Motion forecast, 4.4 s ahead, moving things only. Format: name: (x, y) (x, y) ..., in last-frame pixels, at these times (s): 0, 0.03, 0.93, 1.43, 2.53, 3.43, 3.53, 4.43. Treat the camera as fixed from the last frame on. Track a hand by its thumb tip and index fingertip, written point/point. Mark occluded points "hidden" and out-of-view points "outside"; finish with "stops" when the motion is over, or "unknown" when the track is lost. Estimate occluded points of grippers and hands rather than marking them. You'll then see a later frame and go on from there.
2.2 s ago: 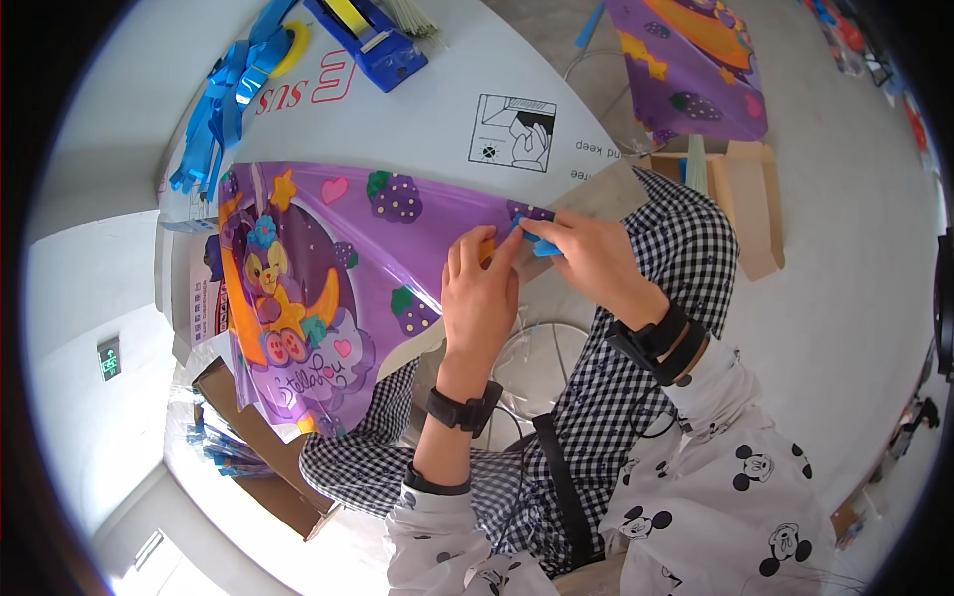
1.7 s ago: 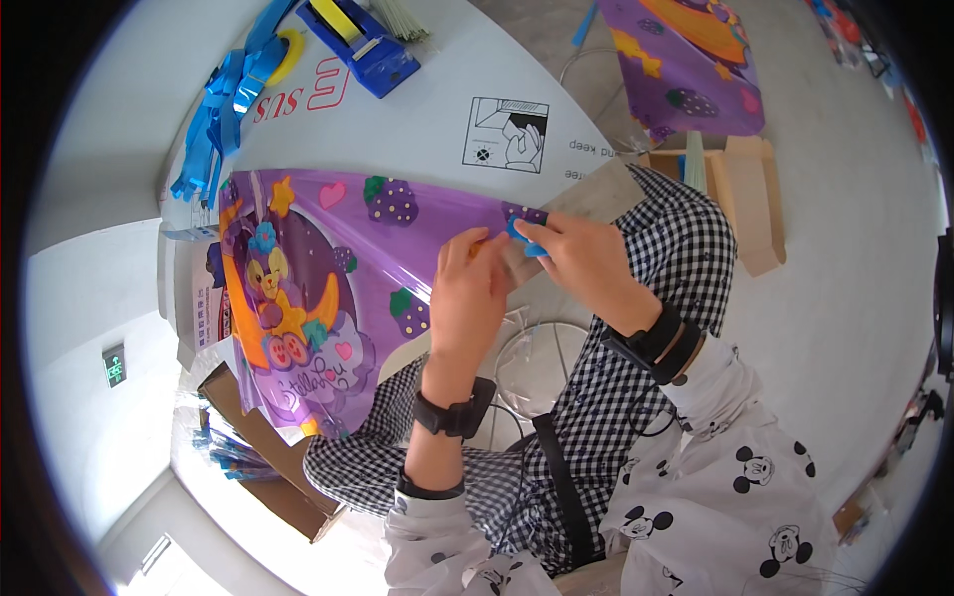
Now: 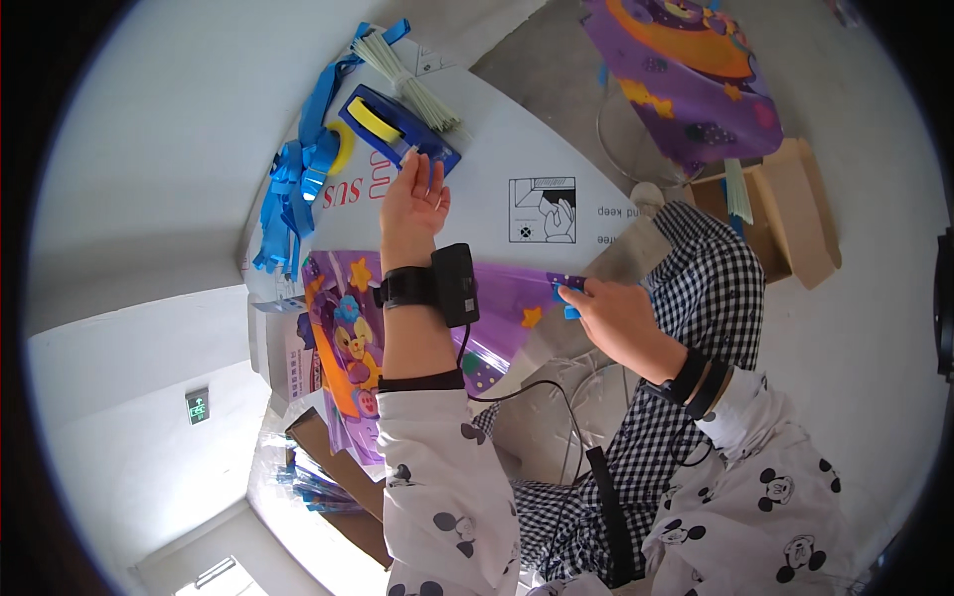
purple cartoon kite: (373, 335) (371, 336) (371, 339) (393, 340) (399, 342) (400, 354) (398, 351) (396, 362)
left hand: (407, 152)/(410, 152) (408, 152)/(411, 152) (416, 159)/(419, 157) (532, 287)/(535, 274) (551, 283)/(538, 253) (539, 262)/(515, 233) (535, 268)/(502, 234) (552, 284)/(514, 272)
right hand: (585, 311)/(565, 290) (585, 310)/(566, 290) (585, 310)/(566, 290) (581, 306)/(564, 288) (580, 307)/(563, 289) (589, 298)/(572, 275) (596, 292)/(582, 270) (587, 292)/(572, 263)

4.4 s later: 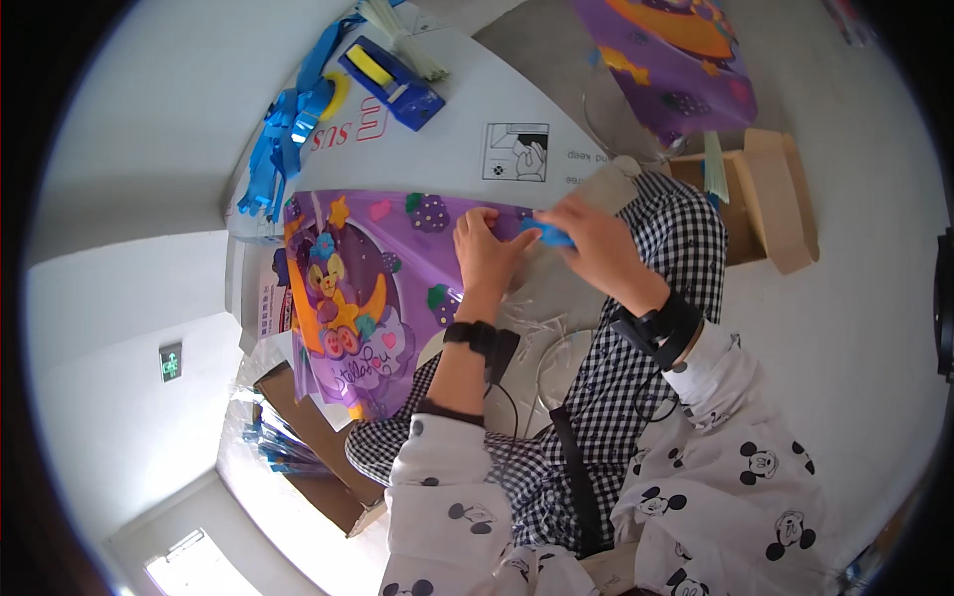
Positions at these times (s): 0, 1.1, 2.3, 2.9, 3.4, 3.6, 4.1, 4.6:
purple cartoon kite: (365, 283) (373, 294) (349, 357) (349, 357) (406, 251) (406, 230) (376, 244) (371, 251)
long blue ribbon: hidden (469, 407) (444, 465) (443, 441) (431, 361) (419, 335) (437, 283) (405, 353)
left hand: (528, 230)/(491, 216) (484, 307)/(485, 280) (432, 463)/(441, 464) (421, 434)/(425, 423) (425, 346)/(405, 319) (413, 322)/(405, 291) (392, 345)/(388, 333) (389, 338)/(387, 321)
right hand: (560, 236)/(547, 205) (461, 415)/(459, 416) (443, 470)/(428, 452) (458, 458)/(460, 454) (439, 378)/(443, 375) (424, 349)/(424, 346) (441, 293)/(443, 294) (412, 369)/(407, 359)

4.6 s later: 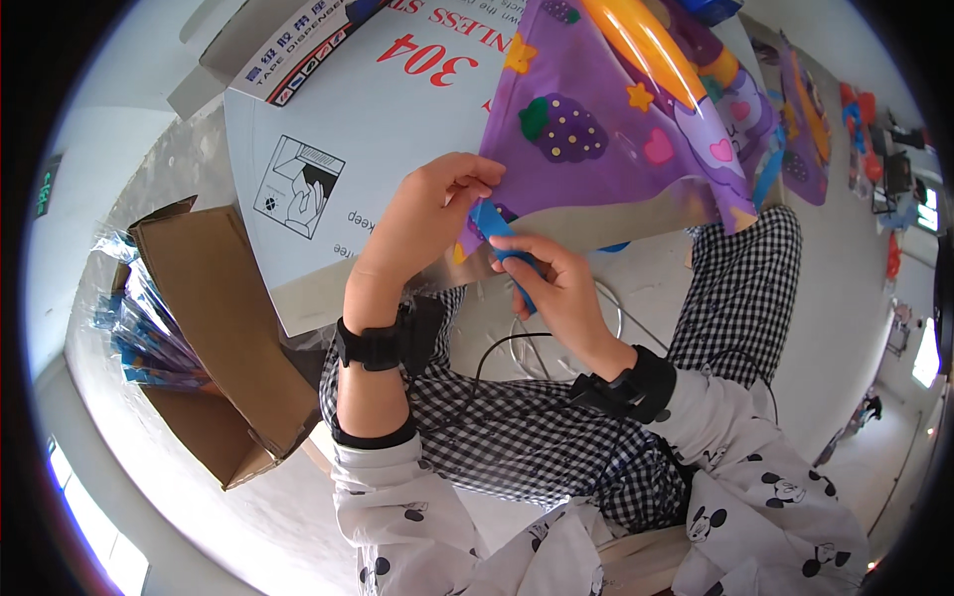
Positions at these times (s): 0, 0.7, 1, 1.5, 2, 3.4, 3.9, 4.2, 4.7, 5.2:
purple cartoon kite: (656, 74) (675, 87) (683, 102) (675, 119) stops
long blue ribbon: (498, 234) (544, 238) (566, 250) (558, 263) (567, 265) (570, 261) stops
left hand: (477, 199)/(499, 172) (486, 216)/(512, 183) (521, 229)/(542, 195) (526, 235)/(543, 199) (543, 236)/(556, 200) (544, 222)/(553, 195) stops
right hand: (508, 265)/(494, 245) (550, 257)/(540, 229) (575, 274)/(562, 244) (558, 285)/(548, 244) (570, 286)/(559, 242) (578, 282)/(565, 238) stops

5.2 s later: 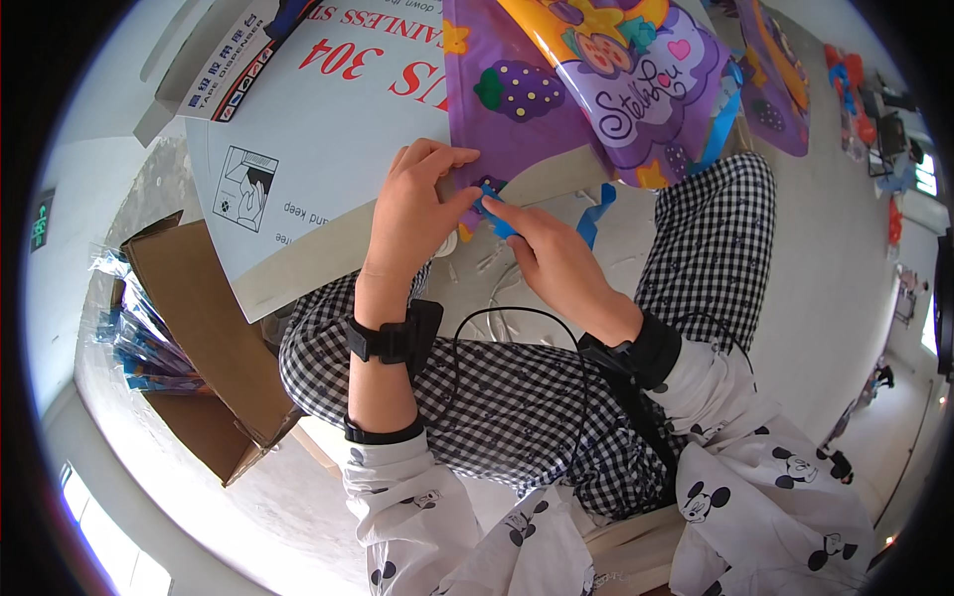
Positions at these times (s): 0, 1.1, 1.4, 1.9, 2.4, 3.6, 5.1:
purple cartoon kite: (575, 63) (568, 54) (548, 44) (545, 62) (550, 61) (539, 49) (557, 46)
long blue ribbon: (499, 222) (587, 227) (570, 224) (549, 249) (546, 247) (565, 239) (580, 226)
left hand: (469, 193)/(475, 158) (415, 134)/(433, 108) outside outside outside outside (456, 177)/(449, 147)
right hand: (517, 239)/(492, 200) (505, 247)/(483, 204) (493, 264)/(467, 210) (470, 271)/(453, 221) (465, 270)/(453, 221) (486, 260)/(465, 208) (497, 252)/(480, 204)

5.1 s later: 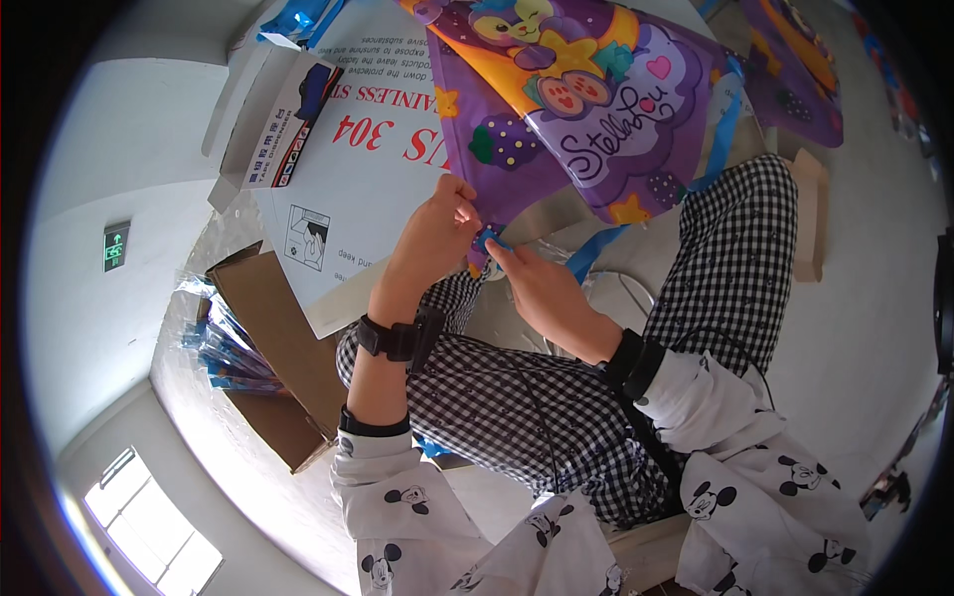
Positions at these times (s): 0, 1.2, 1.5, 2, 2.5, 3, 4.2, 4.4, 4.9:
purple cartoon kite: (544, 89) (540, 91) (541, 88) (545, 91) (546, 91) (541, 91) (543, 86) (544, 83) (528, 103)
long blue ribbon: (589, 253) (587, 253) (590, 252) (590, 253) (591, 254) (588, 254) (542, 275) (551, 246) (460, 267)
long blue ribbon: hidden hidden hidden hidden hidden hidden (624, 292) (732, 260) (811, 64)
left hand: (474, 221)/(466, 196) (473, 221)/(467, 200) (463, 224)/(464, 205) (488, 218)/(495, 187) (489, 216)/(492, 194) (468, 197)/(464, 168) (486, 229)/(466, 215) (464, 240)/(436, 224) (389, 226)/(375, 208)
right hand: (516, 280)/(497, 241) (515, 280)/(496, 240) (518, 281)/(497, 239) (522, 281)/(494, 239) (515, 282)/(494, 240) (517, 277)/(493, 236) (641, 267)/(630, 264) (815, 240)/(803, 226) unknown

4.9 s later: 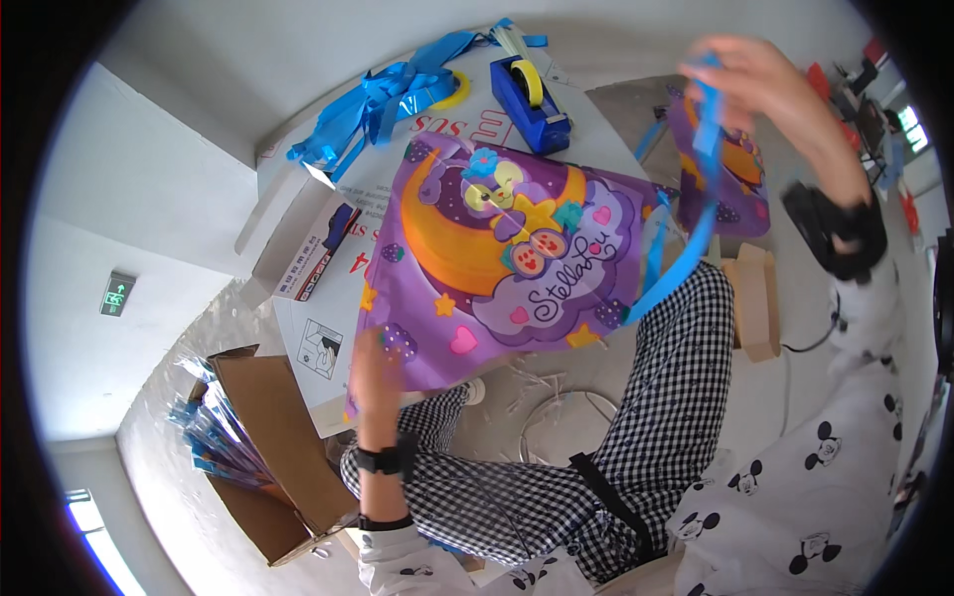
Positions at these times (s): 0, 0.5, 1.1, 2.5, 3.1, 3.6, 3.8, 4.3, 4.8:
purple cartoon kite: (507, 253) (497, 256) (483, 255) (469, 255) (470, 262) (467, 267) (468, 265) (464, 261) (466, 256)
long blue ribbon: (453, 383) (379, 396) stops
long blue ribbon: (704, 194) (588, 136) (484, 103) stops
bunch of short blue strips: (444, 49) (444, 49) (444, 49) (444, 49) (444, 49) (441, 51) (441, 42) outside outside
left hand: (395, 348)/(385, 332) (470, 380)/(448, 341) (468, 368)/(448, 334) (451, 316)/(433, 293) (468, 322)/(447, 300) (469, 337)/(447, 314) (471, 333)/(449, 310) (469, 328)/(449, 306) (458, 319)/(436, 295)
right hand: (700, 73)/(695, 80) outside (503, 161)/(480, 153) (702, 282)/(695, 267) (456, 74)/(461, 67) (451, 39)/(469, 38) (453, 27)/(467, 22) outside unknown

